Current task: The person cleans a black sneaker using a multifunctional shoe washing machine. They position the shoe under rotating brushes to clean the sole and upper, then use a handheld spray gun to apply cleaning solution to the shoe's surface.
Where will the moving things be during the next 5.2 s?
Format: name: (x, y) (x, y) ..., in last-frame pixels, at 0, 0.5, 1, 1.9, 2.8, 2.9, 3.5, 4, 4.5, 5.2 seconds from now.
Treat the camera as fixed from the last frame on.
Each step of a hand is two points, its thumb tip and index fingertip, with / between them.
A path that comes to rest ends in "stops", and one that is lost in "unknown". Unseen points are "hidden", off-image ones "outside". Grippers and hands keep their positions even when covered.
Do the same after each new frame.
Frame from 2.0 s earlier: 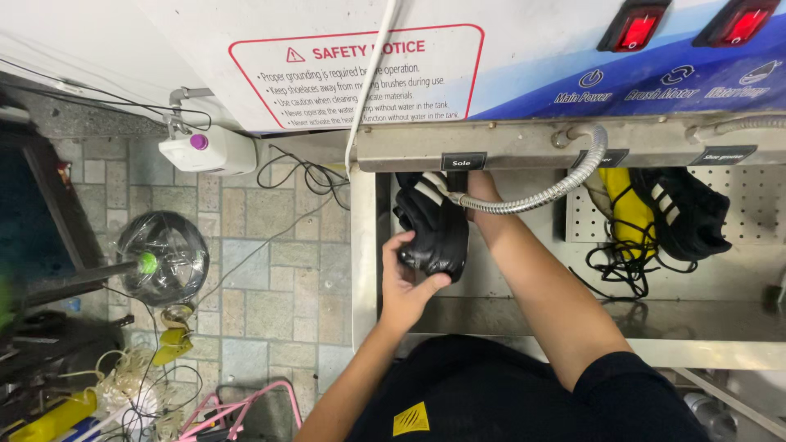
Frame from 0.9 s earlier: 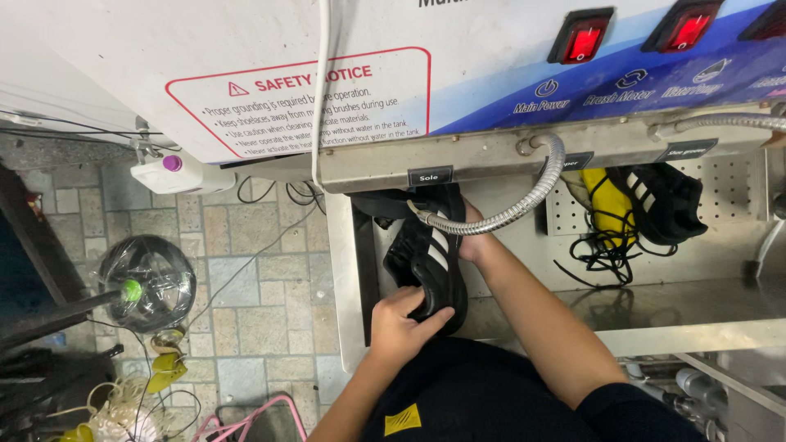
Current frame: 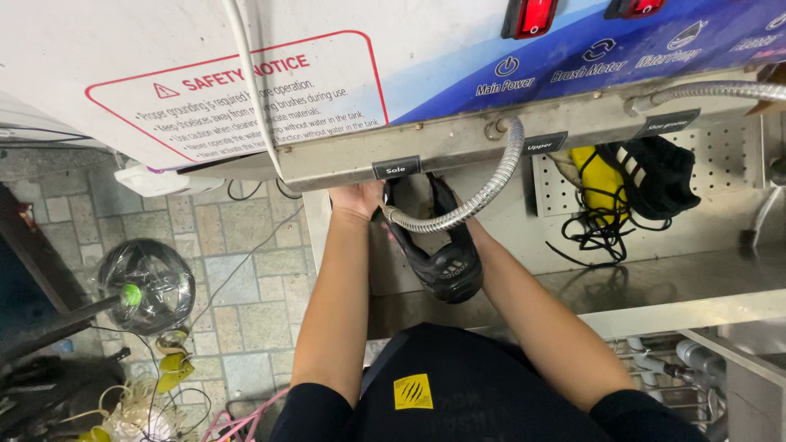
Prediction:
black sneaker with white stripes: (432, 233) (458, 240) (466, 251) (480, 243) (471, 187) (470, 187) (486, 195) (484, 192) (485, 196) (473, 200)
left hand: (331, 151)/(358, 136) (346, 160)/(376, 145) (372, 252)/(400, 254) (460, 251)/(459, 232) (433, 167)/(437, 164) (434, 165)/(438, 162) (450, 207)/(455, 183) (472, 188)/(466, 181) (471, 193)/(470, 186) (469, 185)/(474, 176)
right hand: (436, 184)/(407, 200) (465, 199)/(447, 218) (472, 237)/(467, 219) (488, 221)/(482, 206) (485, 167)/(479, 155) (482, 168)/(478, 153) (508, 195)/(489, 163) (474, 207)/(486, 165) (476, 205)/(490, 165) (477, 196)/(485, 166)

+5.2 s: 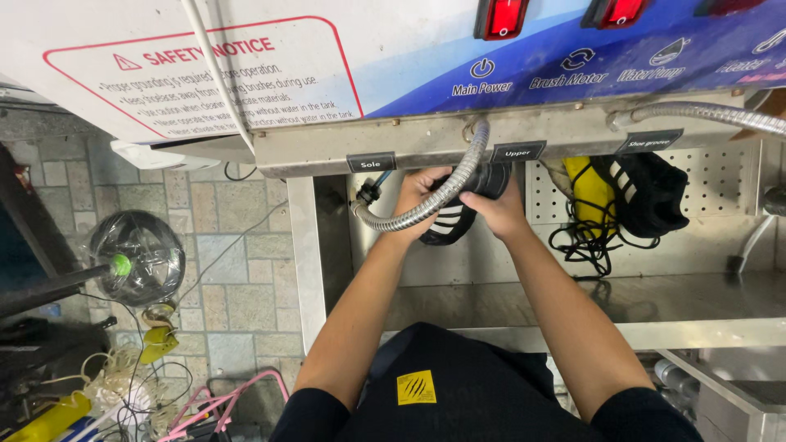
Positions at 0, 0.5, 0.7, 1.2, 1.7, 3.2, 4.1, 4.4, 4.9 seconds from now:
black sneaker with white stripes: (459, 200) (466, 196) (459, 216) (448, 208) (451, 195) (467, 243) (452, 272) (472, 264) (426, 246)
left hand: (455, 185)/(461, 176) (453, 191)/(459, 183) (451, 190)/(455, 179) (431, 176)/(426, 155) (431, 179)/(431, 153) (428, 246)/(413, 235) (414, 245)/(407, 236) (427, 248)/(421, 244) (391, 245)/(386, 247)
right hand: (464, 196)/(476, 166) (462, 201)/(487, 157) (474, 186)/(479, 165) (474, 177)/(472, 163) (466, 181)/(459, 160) (540, 263)/(490, 225) (548, 228)/(498, 224) (526, 225)/(514, 209) (630, 220)/(680, 194)

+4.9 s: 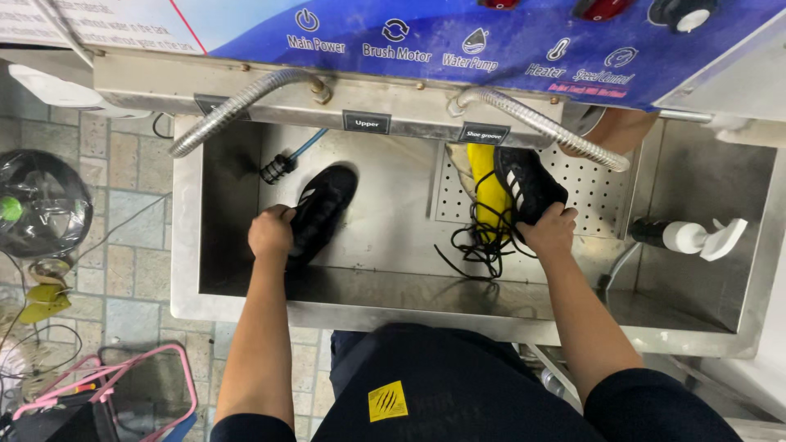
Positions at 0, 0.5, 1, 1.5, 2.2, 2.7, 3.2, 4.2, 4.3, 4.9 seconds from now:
black sneaker with white stripes: (319, 214) (328, 207) (300, 222) stops
black sneaker with white stripes: (528, 190) (540, 207) (432, 223) (341, 229) (357, 245) (373, 250) (373, 241) (365, 220) (367, 207) (348, 148)
left hand: (292, 210)/(289, 212) (305, 216)/(288, 203) (404, 221)/(392, 202) (363, 244)/(347, 209) (378, 259)/(351, 217) (379, 254)/(363, 220) (383, 249)/(363, 214) (352, 204)/(362, 200) (340, 185)/(369, 189) (337, 116)/(358, 114)
right hand: (520, 226)/(563, 208) (544, 224)/(549, 215) (453, 258)/(448, 247) (391, 256)/(401, 229) (415, 237)/(410, 234) (426, 238)/(418, 238) (420, 239)/(418, 232) (407, 248)/(419, 225) (401, 249)/(405, 232) (375, 144)/(373, 132)

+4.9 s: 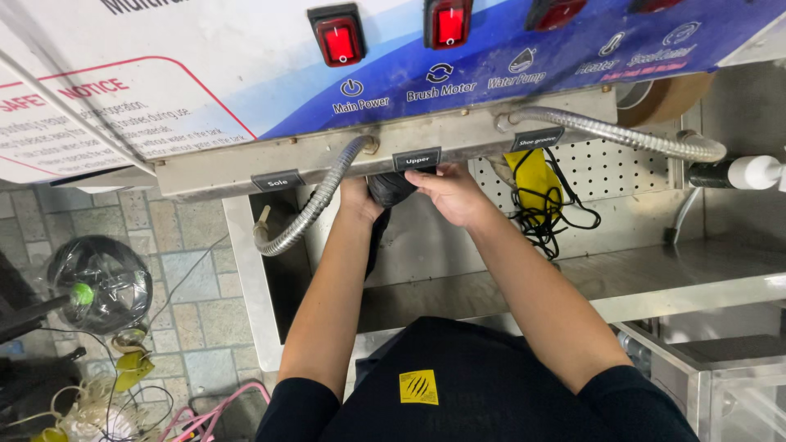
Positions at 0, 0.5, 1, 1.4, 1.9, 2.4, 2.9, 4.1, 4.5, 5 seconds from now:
black sneaker with white stripes: (377, 236) (377, 236) (377, 236) (377, 236) (421, 252) (350, 250) stops
black sneaker with white stripes: (392, 188) (407, 181) (427, 210) (420, 229) (374, 227) (340, 199) (344, 205) stops
left hand: (363, 152)/(381, 145) (373, 150)/(391, 148) (360, 201)/(386, 200) (349, 202)/(370, 198) (413, 245)/(411, 231) (301, 149)/(324, 147) (318, 156)/(340, 151) (311, 152)/(338, 149) (316, 154)/(342, 151) (322, 155)/(345, 153)
right hand: (412, 174)/(405, 162) (431, 170)/(419, 162) (494, 220)/(467, 211) (477, 265)/(465, 225) (411, 256)/(413, 218) (326, 207)/(338, 181) (314, 191)/(343, 175) (324, 235)/(350, 195) (317, 231)/(334, 198) (309, 219)/(331, 188)

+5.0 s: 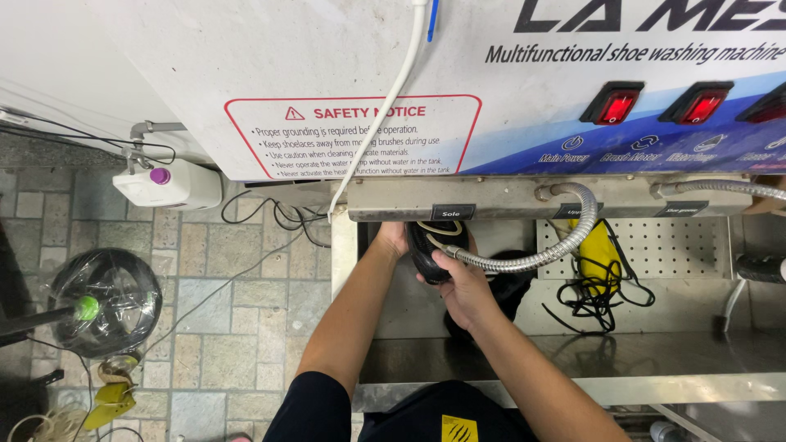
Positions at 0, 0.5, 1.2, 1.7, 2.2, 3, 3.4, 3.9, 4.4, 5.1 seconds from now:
black sneaker with white stripes: (437, 247) (440, 259) (453, 277) (455, 280) (456, 244) (466, 247) (464, 246) (468, 246) (462, 256) (425, 247)
left hand: (405, 194)/(426, 195) (395, 197)/(419, 195) (401, 217)/(427, 213) (397, 233)/(421, 218) (415, 260)/(407, 226) (400, 223)/(402, 204) (401, 221)/(399, 208) (410, 237)/(407, 219) (395, 257)/(401, 228) (342, 224)/(367, 210)
right hand: (439, 254)/(447, 227) (441, 290)/(459, 239) (467, 326)/(471, 256) (486, 334)/(474, 265) (529, 244)/(496, 245) (515, 217)/(495, 221) (516, 220)/(500, 221) (528, 240)/(500, 230) (531, 256)/(505, 249) (503, 216)/(466, 210)

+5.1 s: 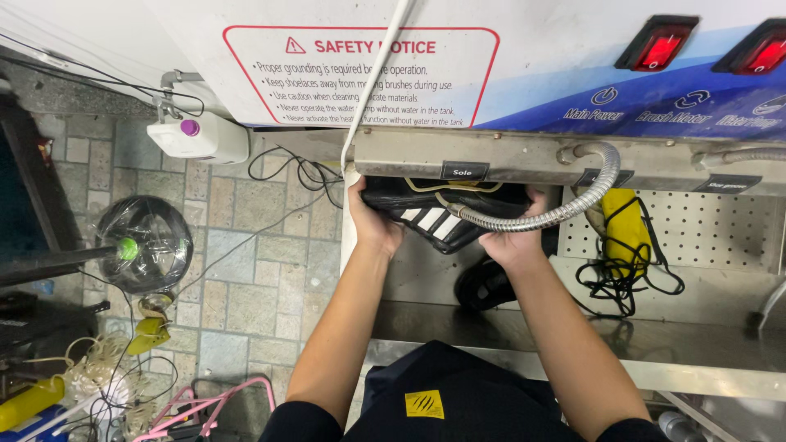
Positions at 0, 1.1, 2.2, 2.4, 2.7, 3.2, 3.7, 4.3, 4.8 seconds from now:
black sneaker with white stripes: (491, 280) (491, 280) (491, 280) (491, 280) (491, 280) (491, 280) (491, 280) (501, 272) (544, 288)
black sneaker with white stripes: (445, 207) (445, 211) (493, 210) (491, 212) (489, 211) (486, 229) (456, 228) (422, 218) (408, 215)
left hand: (360, 178)/(387, 166) (361, 177)/(384, 165) (395, 163)/(430, 148) (395, 168)/(428, 151) (394, 165)/(431, 151) (402, 212)/(426, 206) (368, 218)/(385, 212) (345, 218)/(364, 210) (340, 218)/(365, 211)
right hand: (532, 178)/(493, 170) (538, 178)/(496, 166) (577, 209)/(534, 183) (583, 212)/(533, 184) (577, 214)/(534, 185) (579, 211)/(523, 199) (556, 195)/(511, 191) (502, 271)/(494, 266) (561, 269)/(551, 264)

